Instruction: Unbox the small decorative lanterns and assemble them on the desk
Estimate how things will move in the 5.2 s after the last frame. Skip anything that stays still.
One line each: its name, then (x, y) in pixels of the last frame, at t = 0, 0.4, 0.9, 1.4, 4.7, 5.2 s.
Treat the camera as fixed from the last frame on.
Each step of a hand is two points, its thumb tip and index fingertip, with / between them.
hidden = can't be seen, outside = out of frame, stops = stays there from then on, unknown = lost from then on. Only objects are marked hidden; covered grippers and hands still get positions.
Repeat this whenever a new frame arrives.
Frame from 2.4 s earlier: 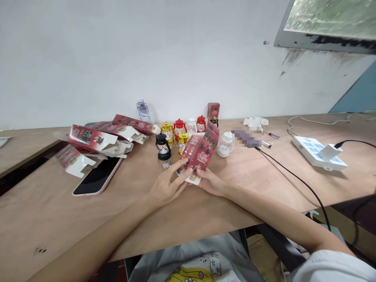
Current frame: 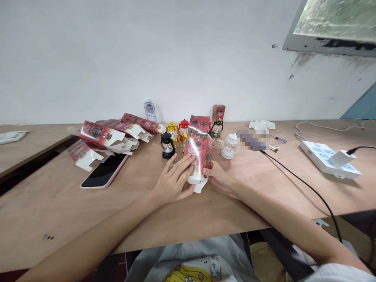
red printed cardboard box: (199, 151) (200, 150) (198, 152) (194, 158) (78, 198) (78, 198)
left hand: (194, 181)/(197, 170) (192, 180)/(200, 170) (191, 183)/(200, 173) (201, 204)/(209, 199) unknown
right hand: (202, 172)/(195, 162) (199, 172)/(193, 161) (200, 168)/(194, 161) (203, 179)/(198, 170) (203, 166)/(202, 166) (203, 168)/(202, 166)

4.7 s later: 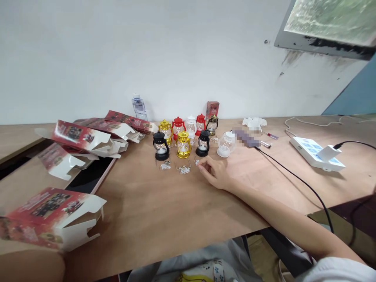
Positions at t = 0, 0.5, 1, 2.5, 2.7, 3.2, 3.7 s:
small white lantern: (226, 144) (226, 144) (226, 144) (193, 165) (194, 164) (188, 159) (186, 160)
thin wire lantern handle: hidden hidden hidden (215, 165) (216, 163) (211, 158) (207, 159)
right hand: (200, 167)/(199, 167) (200, 170)/(200, 168) (205, 164)/(203, 162) (204, 174)/(209, 153) (214, 160)/(213, 153) (209, 159)/(207, 159) (203, 164)/(202, 163)

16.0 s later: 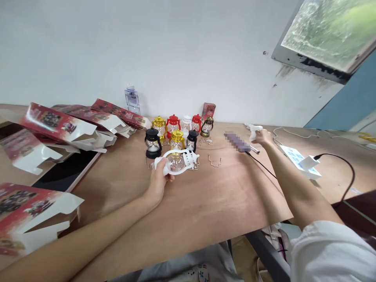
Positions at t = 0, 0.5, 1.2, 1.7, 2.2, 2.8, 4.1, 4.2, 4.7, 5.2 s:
small white lantern: (176, 161) (176, 164) (184, 175) (178, 174) (173, 167) (177, 170) (176, 168) (175, 168) (174, 167) (178, 172)
crumpled white tissue: (253, 131) (245, 130) (250, 127) stops
small white battery cover: hidden hidden (171, 170) (181, 175) (178, 169) (179, 172) (182, 170) (190, 171) (205, 158) (209, 159)
left hand: (168, 157)/(171, 162) (169, 157)/(172, 166) (186, 177)/(179, 170) (183, 172)/(181, 164) (177, 168)/(173, 161) (179, 172)/(177, 164) (178, 168)/(177, 159) (178, 167)/(175, 159) (178, 169)/(174, 160) (181, 171)/(179, 164)
right hand: (254, 132)/(254, 135) (244, 128)/(247, 130) (237, 112)/(245, 104) (183, 173)/(183, 173) (201, 157)/(198, 158) (208, 158)/(207, 159) (185, 172)/(183, 176) (187, 170)/(186, 173) (206, 158)/(208, 161) (185, 172)/(185, 173)

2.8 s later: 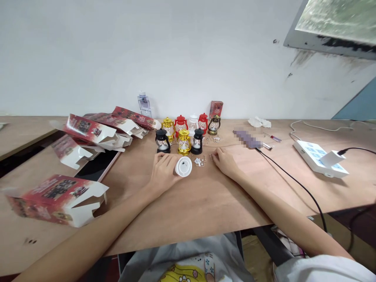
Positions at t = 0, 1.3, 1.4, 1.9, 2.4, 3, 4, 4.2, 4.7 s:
small white battery cover: (184, 168) (186, 165) (193, 166) (211, 155) stops
right hand: (215, 155)/(214, 156) (189, 168)/(188, 171) (192, 166)/(190, 169) (212, 155)/(214, 158) (190, 167)/(190, 169) stops

